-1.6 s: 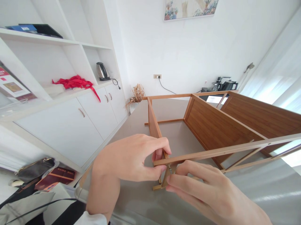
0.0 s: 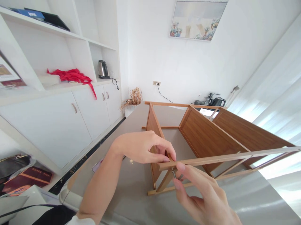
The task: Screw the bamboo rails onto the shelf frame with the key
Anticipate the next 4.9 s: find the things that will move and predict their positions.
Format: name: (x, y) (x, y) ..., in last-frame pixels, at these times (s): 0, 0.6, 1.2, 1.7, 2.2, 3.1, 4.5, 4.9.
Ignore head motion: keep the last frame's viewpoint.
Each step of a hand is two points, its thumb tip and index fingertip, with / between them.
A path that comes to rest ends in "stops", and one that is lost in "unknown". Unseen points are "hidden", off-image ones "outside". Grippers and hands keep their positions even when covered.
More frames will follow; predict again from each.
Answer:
metal hex key: (177, 178) (184, 179) (177, 175) (176, 173) (177, 174) hidden (176, 175) (178, 173)
left hand: (170, 161)/(175, 163) (168, 160)/(175, 163) (169, 159)/(176, 156) (165, 167)/(173, 165) (163, 163)/(175, 162) stops
right hand: (184, 180)/(179, 166) (184, 178)/(189, 180) (183, 183)/(177, 187) (188, 187)/(175, 182) (187, 189)/(176, 184) (182, 176)/(178, 159) (178, 178)/(175, 189) unknown

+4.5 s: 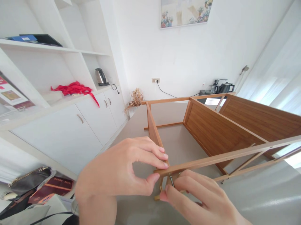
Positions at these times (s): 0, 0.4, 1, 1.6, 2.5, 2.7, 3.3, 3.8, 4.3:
metal hex key: (173, 184) (173, 183) (174, 182) (178, 186) (173, 182) (167, 194) (173, 180) (180, 184) (180, 187)

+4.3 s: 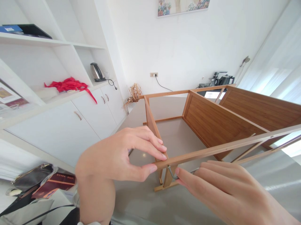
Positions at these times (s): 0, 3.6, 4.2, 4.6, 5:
metal hex key: (179, 178) (174, 178) (171, 179) (172, 180) (173, 182)
right hand: (197, 198)/(179, 178) (186, 177)/(182, 180) (172, 183)/(172, 194) unknown

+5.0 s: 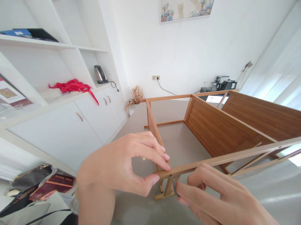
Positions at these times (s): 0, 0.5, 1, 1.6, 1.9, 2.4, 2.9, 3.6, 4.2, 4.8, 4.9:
metal hex key: (176, 193) (182, 187) (186, 188) (178, 187) (176, 187) (171, 190) (182, 187) (182, 186) (170, 193) (184, 189) (184, 190)
right hand: (192, 189)/(183, 198) (192, 196)/(180, 189) (194, 186)/(188, 193) (193, 189)/(184, 197) (187, 191)/(186, 205) (185, 197)/(184, 212) (201, 191)/(184, 194) (205, 189)/(187, 194) (179, 196)/(180, 209) (210, 192)/(188, 196) (211, 192)/(187, 194)

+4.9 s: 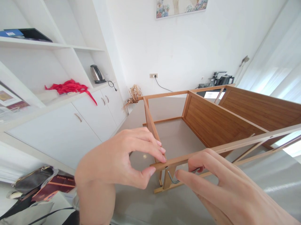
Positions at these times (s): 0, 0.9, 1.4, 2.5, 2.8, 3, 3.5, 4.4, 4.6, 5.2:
metal hex key: (179, 181) (178, 176) (171, 179) (177, 179) (177, 177) (177, 177) (177, 176) (175, 175) (174, 175) (174, 179)
right hand: (204, 181)/(182, 184) (195, 181)/(178, 180) (181, 181)/(185, 196) (199, 177)/(183, 181) (199, 183)/(181, 180) (200, 183)/(181, 178) (198, 180)/(180, 178) (191, 178)/(184, 185) (191, 180)/(184, 186) (190, 181)/(178, 183)

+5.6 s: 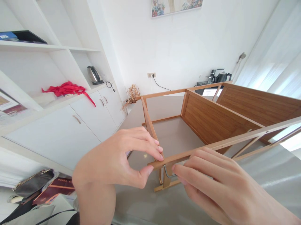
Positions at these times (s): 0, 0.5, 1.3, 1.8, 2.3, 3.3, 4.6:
right hand: (189, 178)/(181, 184) (186, 177)/(182, 183) (187, 179)/(191, 194) (187, 179)/(187, 189) (185, 179)/(188, 195) (185, 182)/(191, 197) (186, 176)/(188, 191)

